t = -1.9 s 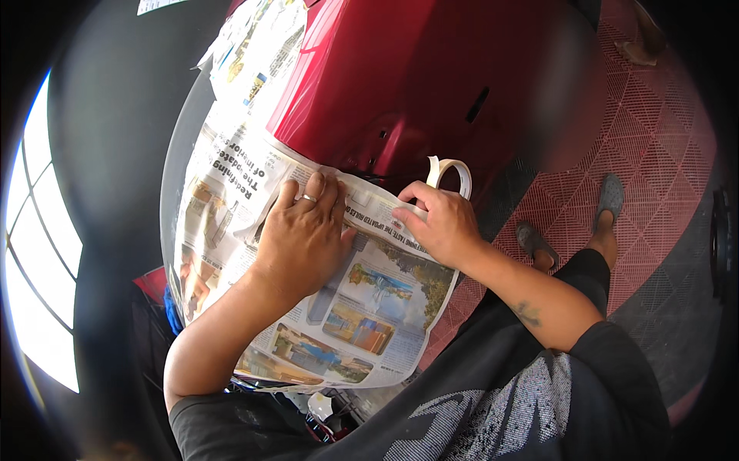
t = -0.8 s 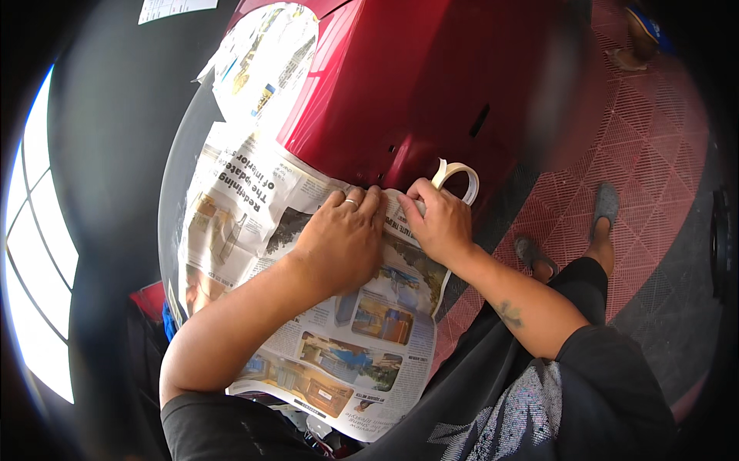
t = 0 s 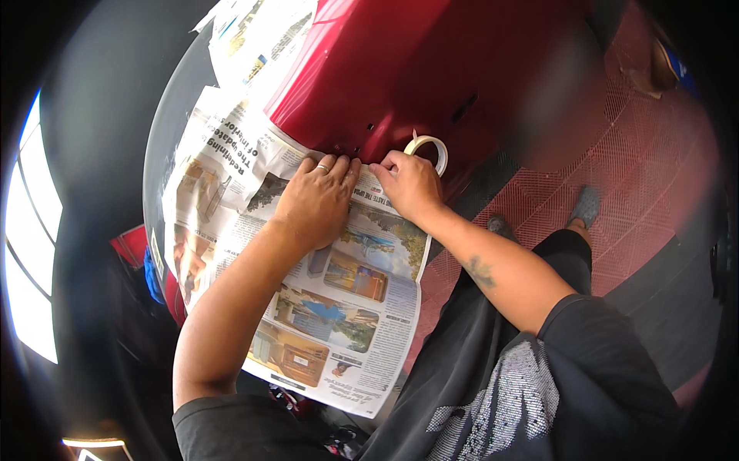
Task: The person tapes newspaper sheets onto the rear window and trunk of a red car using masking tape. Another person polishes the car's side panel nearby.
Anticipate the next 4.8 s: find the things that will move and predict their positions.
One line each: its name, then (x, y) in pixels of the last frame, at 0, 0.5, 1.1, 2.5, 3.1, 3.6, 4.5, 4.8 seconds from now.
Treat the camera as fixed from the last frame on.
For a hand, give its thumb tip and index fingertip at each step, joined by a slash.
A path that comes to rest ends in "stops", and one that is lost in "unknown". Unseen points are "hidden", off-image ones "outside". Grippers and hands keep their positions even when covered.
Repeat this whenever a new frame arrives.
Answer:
masking tape roll: (426, 156) (488, 135) (698, 311) (614, 104) (486, 67) (229, 24) (217, 54) (220, 45)
newspaper sheet with colour photos: (291, 259) (286, 256) (287, 241) (286, 249) (286, 249) (292, 219) (290, 234) (287, 235)
left hand: (340, 204)/(353, 163) (438, 300)/(437, 249) (313, 333)/(299, 300) (573, 295)/(561, 275) (395, 229)/(355, 213) (273, 102)/(236, 100) (263, 126)/(236, 117) (269, 123)/(242, 111)
right hand: (372, 167)/(386, 171) (456, 148)/(456, 144) (683, 308)/(686, 306) (597, 133)/(598, 126) (459, 135)/(449, 133) (217, 72)/(222, 68) (213, 92)/(220, 90) (213, 89)/(218, 86)

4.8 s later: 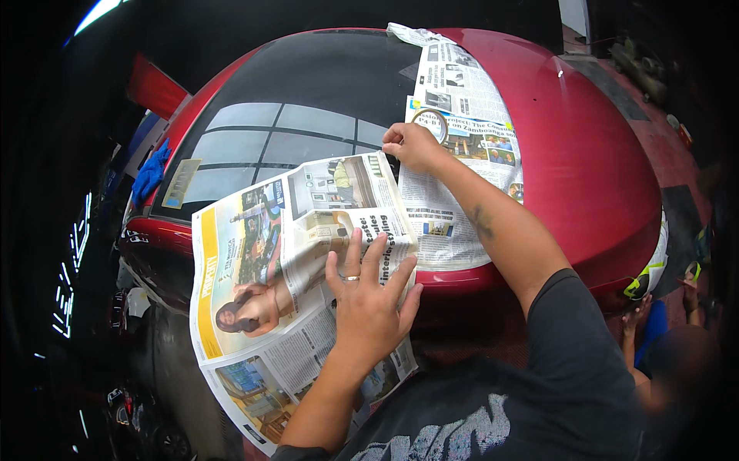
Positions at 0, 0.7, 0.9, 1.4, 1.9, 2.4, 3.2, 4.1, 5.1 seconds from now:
masking tape roll: (428, 127) (459, 113) (447, 117) (442, 129) (516, 131) (544, 422) outside (541, 433) (466, 396)
newspaper sheet with colour photos: (300, 294) (312, 283) (299, 291) (298, 296) (292, 289) (326, 307) (319, 319) (326, 305) (318, 342)
left hand: (414, 291)/(411, 262) (421, 285)/(403, 236) (417, 283)/(401, 237) (438, 285)/(400, 235) (453, 213)/(411, 164) (452, 209)/(415, 166) (310, 395)/(318, 372) (314, 409)/(310, 389) (404, 430)/(411, 424)
right hand: (383, 146)/(385, 144) (411, 126)/(419, 124) (419, 138)/(418, 127) (409, 145)/(414, 137) (447, 132)/(456, 108) (497, 423)/(502, 419) outside (514, 440)/(511, 431) (434, 390)/(435, 385)

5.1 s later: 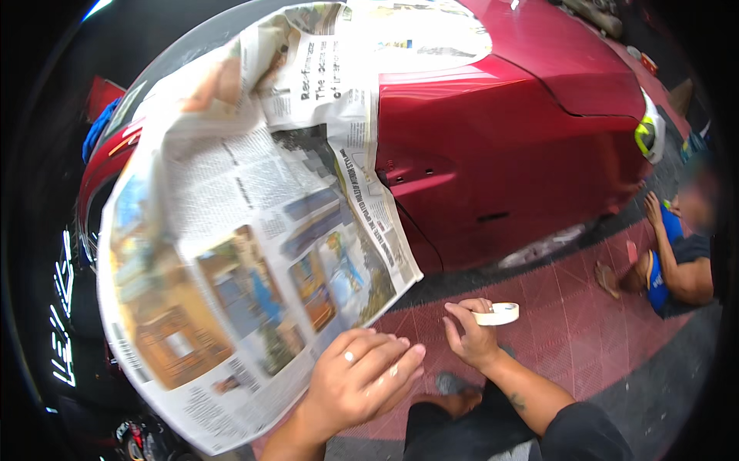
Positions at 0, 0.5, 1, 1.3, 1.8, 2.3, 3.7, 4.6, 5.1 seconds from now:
masking tape roll: (497, 313) (458, 247) (455, 240) (469, 244) (482, 242) (479, 237) (455, 243) (471, 233) (465, 225)
newspaper sheet with colour photos: (242, 202) (248, 243) (241, 222) (250, 226) (260, 222) (261, 213) (250, 230) (254, 229) (248, 231)
left hand: (415, 368)/(426, 348) (378, 229)/(378, 212) (371, 206)/(381, 173) (372, 207)/(385, 179) (368, 212)/(376, 190) (377, 217)/(376, 190) (377, 197)/(383, 184) (388, 191)/(389, 189) (382, 193)/(377, 188)
right hand: (449, 317)/(449, 304) (412, 242)/(409, 244) (411, 246)/(410, 251) (419, 247)/(419, 253) (434, 249)/(436, 254) (433, 248)/(436, 249) (402, 255)/(413, 242) (416, 239)/(428, 246) (410, 235)/(426, 236)

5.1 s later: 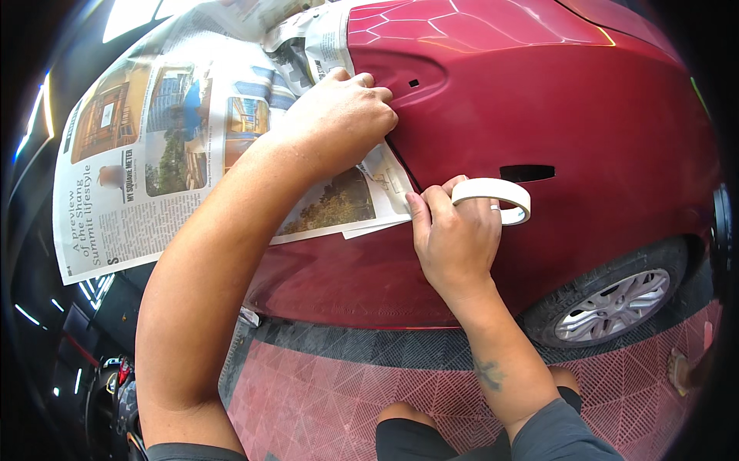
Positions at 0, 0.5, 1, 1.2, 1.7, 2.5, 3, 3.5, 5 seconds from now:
masking tape roll: (491, 201) (488, 189) (491, 184) (490, 183) (491, 179) (488, 177) (490, 173) (503, 180) (510, 363)
left hand: (374, 134)/(370, 130) (369, 133)/(361, 131) (378, 124)/(377, 107) (373, 128)/(374, 92) (355, 128)/(362, 122) (371, 166)/(385, 153) (376, 173)/(385, 159) (394, 198)/(408, 181) (396, 198)/(395, 174)
right hand: (408, 200)/(432, 209) (412, 199)/(430, 208) (417, 196)/(434, 205) (416, 196)/(435, 205) (416, 194)/(437, 202) (417, 197)/(437, 198) (418, 194)/(438, 198) (435, 205)/(452, 215) (474, 383)/(483, 383)

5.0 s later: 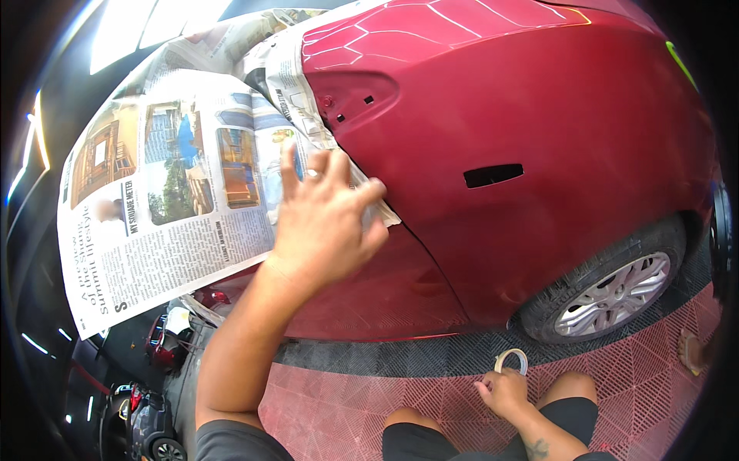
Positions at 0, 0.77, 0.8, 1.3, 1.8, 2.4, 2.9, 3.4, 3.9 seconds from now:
masking tape roll: (512, 363) (504, 357) (503, 357) (500, 361) (498, 360) (489, 435) outside outside hidden
newspaper sheet with colour photos: (217, 167) (205, 161) (203, 161) (208, 162) (204, 163) (217, 130) (228, 127) (238, 129) (238, 129)
left hand: (373, 215)/(370, 192) (343, 179)/(306, 125) (337, 172)/(299, 118) (376, 173)/(331, 131) (331, 185)/(258, 142) (230, 180)/(218, 119) (215, 229)/(188, 187) (181, 305)/(165, 272) (216, 450)/(237, 436)
right hand: (478, 386)/(486, 386) (471, 377)/(481, 378) (470, 377)/(480, 378) (466, 381)/(476, 382) (464, 381)/(474, 382) (468, 449)/(475, 440) (625, 452)/(635, 439) unknown

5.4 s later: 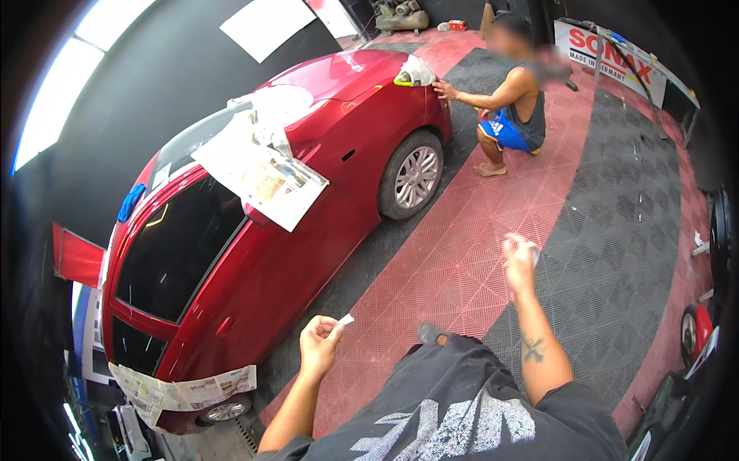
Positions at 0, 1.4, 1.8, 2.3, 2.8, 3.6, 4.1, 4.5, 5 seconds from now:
masking tape roll: (532, 255) (429, 246) (412, 245) (331, 220) (287, 249) (274, 248) (329, 255) hidden hidden
newspaper sheet with colour photos: (263, 167) (259, 170) (264, 174) (251, 184) (255, 183) (256, 185) (256, 182) (254, 157) (246, 162)
short strip of masking tape: (344, 322) (400, 242) (389, 246) (315, 219) (280, 230) hidden hidden hidden hidden
left hand: (346, 325)/(343, 326) (345, 231)/(325, 223) (324, 204)/(326, 205) (279, 232)/(277, 234) (266, 232)/(261, 230) (265, 234)/(264, 233) (278, 235)/(259, 232) (287, 220)/(270, 230) (284, 225)/(259, 217)
right hand: (495, 248)/(496, 241) (398, 246)/(400, 248) (391, 249)/(393, 252) (317, 223)/(318, 226) (284, 231)/(283, 233) (271, 230)/(265, 231) (317, 242)/(319, 246) (472, 247)/(475, 250) (434, 236)/(440, 235)

